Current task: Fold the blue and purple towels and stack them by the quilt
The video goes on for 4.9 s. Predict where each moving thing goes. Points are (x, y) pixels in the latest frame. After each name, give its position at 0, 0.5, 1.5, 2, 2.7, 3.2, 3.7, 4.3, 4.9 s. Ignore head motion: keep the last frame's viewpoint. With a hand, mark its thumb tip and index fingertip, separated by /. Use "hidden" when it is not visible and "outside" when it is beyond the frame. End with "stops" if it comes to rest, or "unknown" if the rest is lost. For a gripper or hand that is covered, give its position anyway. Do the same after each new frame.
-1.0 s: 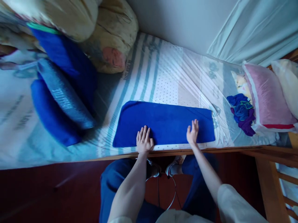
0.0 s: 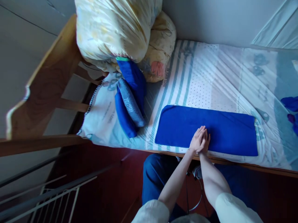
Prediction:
left hand: (201, 138)/(203, 128) (164, 130)/(168, 123) (169, 102)/(168, 99) (177, 115)/(177, 107) (186, 130)/(187, 121) stops
right hand: (198, 137)/(199, 128) (197, 137)/(199, 128) (197, 136)/(199, 128) (197, 137)/(199, 128) (197, 137)/(200, 128) (210, 124)/(213, 116) (236, 119)/(242, 114) (252, 115)/(253, 115) (236, 121)/(239, 114)

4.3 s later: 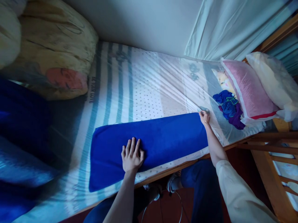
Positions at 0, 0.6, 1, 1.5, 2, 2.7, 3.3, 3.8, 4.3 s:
blue towel: (151, 145) (151, 145) (151, 145) (151, 145) (151, 145) (169, 151) (185, 201) hidden hidden
left hand: (141, 149)/(139, 138) (141, 149)/(140, 138) (141, 149)/(140, 138) (141, 150)/(139, 138) (142, 149)/(141, 139) (163, 119)/(165, 116) (163, 121)/(163, 119) (148, 166)/(149, 150) unknown
right hand: (200, 112)/(201, 111) (190, 120)/(191, 114) (192, 122)/(193, 118) (165, 159)/(168, 165) unknown

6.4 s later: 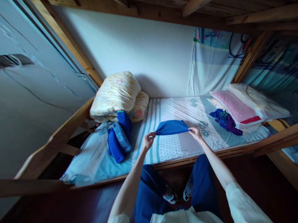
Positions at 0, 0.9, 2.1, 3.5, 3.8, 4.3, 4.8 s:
blue towel: (172, 127) (174, 142) (173, 141) stops
left hand: (156, 134)/(156, 134) (162, 153)/(161, 155) (161, 129)/(161, 130) (168, 131)/(166, 127) (168, 131)/(165, 128) (172, 137)/(169, 132) (171, 148)/(169, 142)
right hand: (189, 131)/(188, 129) (189, 151)/(187, 151) (181, 130)/(181, 129) (177, 131)/(178, 126) (177, 132)/(178, 126) (176, 135)/(177, 130) (174, 146)/(174, 140)

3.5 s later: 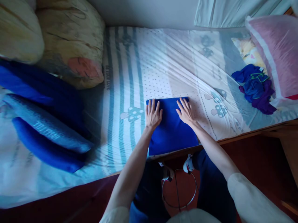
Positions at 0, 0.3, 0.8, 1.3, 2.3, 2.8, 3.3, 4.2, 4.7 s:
blue towel: (171, 126) (171, 126) (171, 126) (171, 126) (174, 132) (174, 131) (175, 141) (174, 132) (172, 127)
left hand: (161, 109)/(157, 100) (161, 110)/(154, 101) (168, 119)/(163, 110) (168, 137)/(163, 127) unknown
right hand: (178, 108)/(178, 99) (177, 109)/(179, 99) (175, 116)/(177, 106) (173, 134)/(173, 123) (197, 146)/(197, 143) (196, 144)/(196, 145) (199, 151)/(201, 152) (196, 139)/(195, 136) (193, 132)/(192, 131)

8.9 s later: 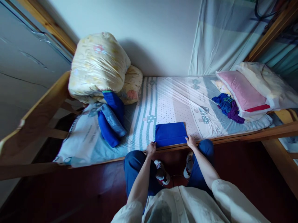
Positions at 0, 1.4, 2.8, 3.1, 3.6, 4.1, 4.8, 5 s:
left hand: (155, 142)/(155, 143) (160, 147)/(162, 140) (155, 139)/(155, 138) (155, 140)/(155, 140) (155, 141)/(155, 140) (161, 143)/(161, 137) (157, 145)/(161, 139) (157, 147)/(161, 141)
right hand: (186, 137)/(187, 137) (182, 142)/(179, 138) (184, 135)/(185, 135) (185, 135)/(185, 137) (184, 136)/(185, 137) (182, 138)/(179, 134) (186, 140)/(181, 137) (186, 142)/(181, 138)

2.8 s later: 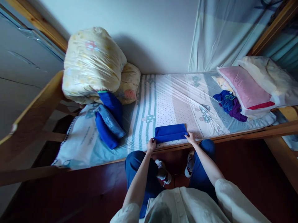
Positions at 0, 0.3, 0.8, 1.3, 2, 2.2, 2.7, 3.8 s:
left hand: (155, 140)/(155, 138) (155, 140)/(155, 140) (155, 141)/(154, 140) (161, 143)/(161, 137) (157, 146)/(161, 139) (157, 147)/(161, 141) (156, 140)/(156, 137) (158, 138)/(155, 137)
right hand: (185, 135)/(186, 134) (185, 135)/(186, 137) (185, 136)/(186, 137) (182, 138)/(180, 134) (186, 140)/(181, 136) (187, 142)/(182, 138) (186, 135)/(186, 133) (184, 132)/(187, 131)

